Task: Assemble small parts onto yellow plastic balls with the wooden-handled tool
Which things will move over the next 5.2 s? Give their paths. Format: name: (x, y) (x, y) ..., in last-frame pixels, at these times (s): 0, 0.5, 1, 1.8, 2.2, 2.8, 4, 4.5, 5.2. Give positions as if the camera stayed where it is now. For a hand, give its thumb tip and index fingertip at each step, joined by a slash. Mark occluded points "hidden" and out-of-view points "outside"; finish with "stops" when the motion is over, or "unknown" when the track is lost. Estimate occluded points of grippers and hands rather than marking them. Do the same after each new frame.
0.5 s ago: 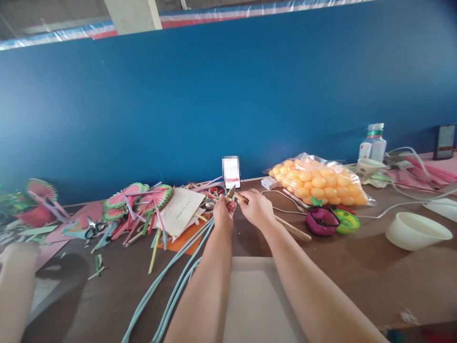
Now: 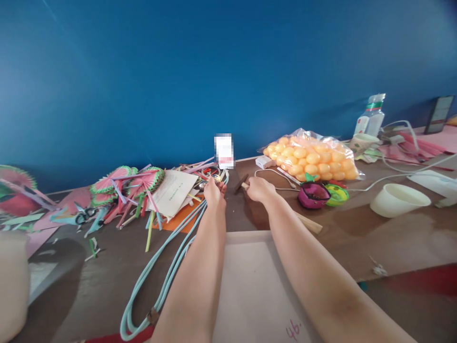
small yellow ball with metal fitting: (218, 179) (215, 178) (211, 189) (222, 182) (222, 173) stops
left hand: (211, 176)/(215, 179) (207, 175)/(211, 177) (202, 185)/(207, 188) (215, 179)/(219, 181) (216, 169)/(218, 171) (219, 171)/(222, 172) stops
right hand: (247, 189)/(247, 187) (237, 192)/(235, 192) (237, 225)/(233, 223) (239, 205)/(235, 207) (230, 180)/(230, 180) (229, 173)/(227, 174) (229, 165)/(232, 168) (230, 168)/(231, 169) (228, 169)/(229, 169)

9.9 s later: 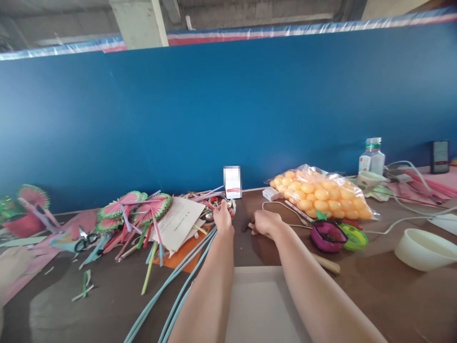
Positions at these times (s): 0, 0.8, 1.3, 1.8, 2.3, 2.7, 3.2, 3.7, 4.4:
wooden-handled hammer: (292, 246) (273, 228) (275, 226) (276, 226) (276, 226) (278, 224) (274, 225) stops
right hand: (255, 234)/(256, 226) (242, 206)/(240, 203) (245, 204)/(243, 201) (243, 205)/(241, 203) (244, 204)/(241, 202) (246, 201)/(244, 198) (241, 205)/(238, 202) stops

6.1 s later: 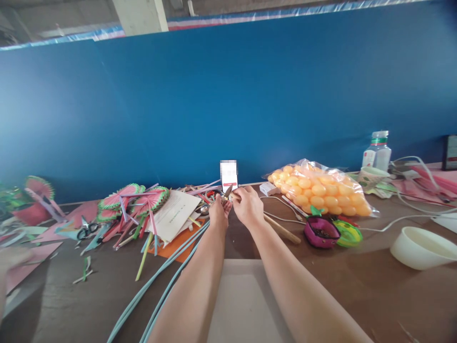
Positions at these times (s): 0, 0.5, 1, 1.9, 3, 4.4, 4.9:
wooden-handled hammer: (265, 217) (264, 217) (263, 219) (271, 230) stops
left hand: (218, 195)/(221, 196) (217, 195)/(220, 197) (218, 195)/(220, 197) (216, 195)/(219, 199) (223, 188)/(231, 191) stops
right hand: (236, 198)/(233, 196) (234, 198)/(232, 197) (234, 199)/(232, 199) (236, 215)/(236, 215) (231, 200)/(231, 189) stops

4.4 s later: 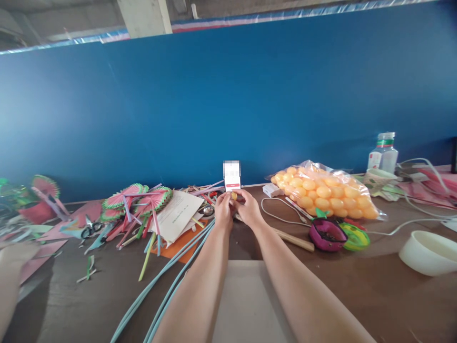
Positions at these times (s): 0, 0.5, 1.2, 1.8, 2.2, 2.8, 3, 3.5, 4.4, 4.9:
right hand: (233, 201)/(232, 192) (233, 202)/(233, 190) (232, 204)/(232, 192) (232, 203)/(232, 193) (233, 203)/(232, 192) (233, 197)/(235, 188) (233, 197)/(235, 188) (239, 191)/(237, 188) (240, 190)/(238, 188) (243, 188)/(239, 188)

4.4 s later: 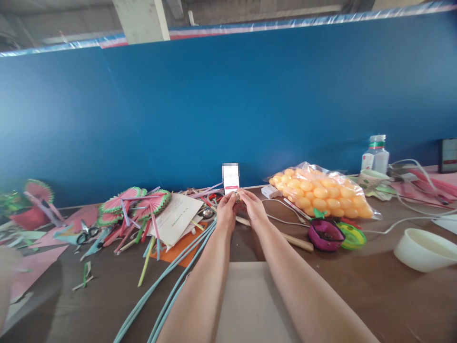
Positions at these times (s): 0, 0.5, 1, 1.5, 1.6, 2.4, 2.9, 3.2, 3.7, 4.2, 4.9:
left hand: (236, 192)/(236, 192) (233, 192)/(234, 193) (228, 191)/(233, 192) (228, 192)/(233, 192) (228, 192)/(233, 192) (227, 190)/(237, 193) (228, 191)/(238, 193) (230, 191)/(238, 192) (230, 194)/(238, 196) (232, 198)/(239, 201) (232, 196)/(240, 199)
right hand: (240, 192)/(237, 190) (242, 190)/(238, 190) (231, 200)/(234, 191) (232, 198)/(234, 192) (232, 198)/(234, 193) (231, 198)/(231, 192) (231, 197)/(231, 190) (231, 197)/(232, 192) (231, 198)/(233, 194) (233, 201)/(235, 197) (234, 200)/(235, 197)

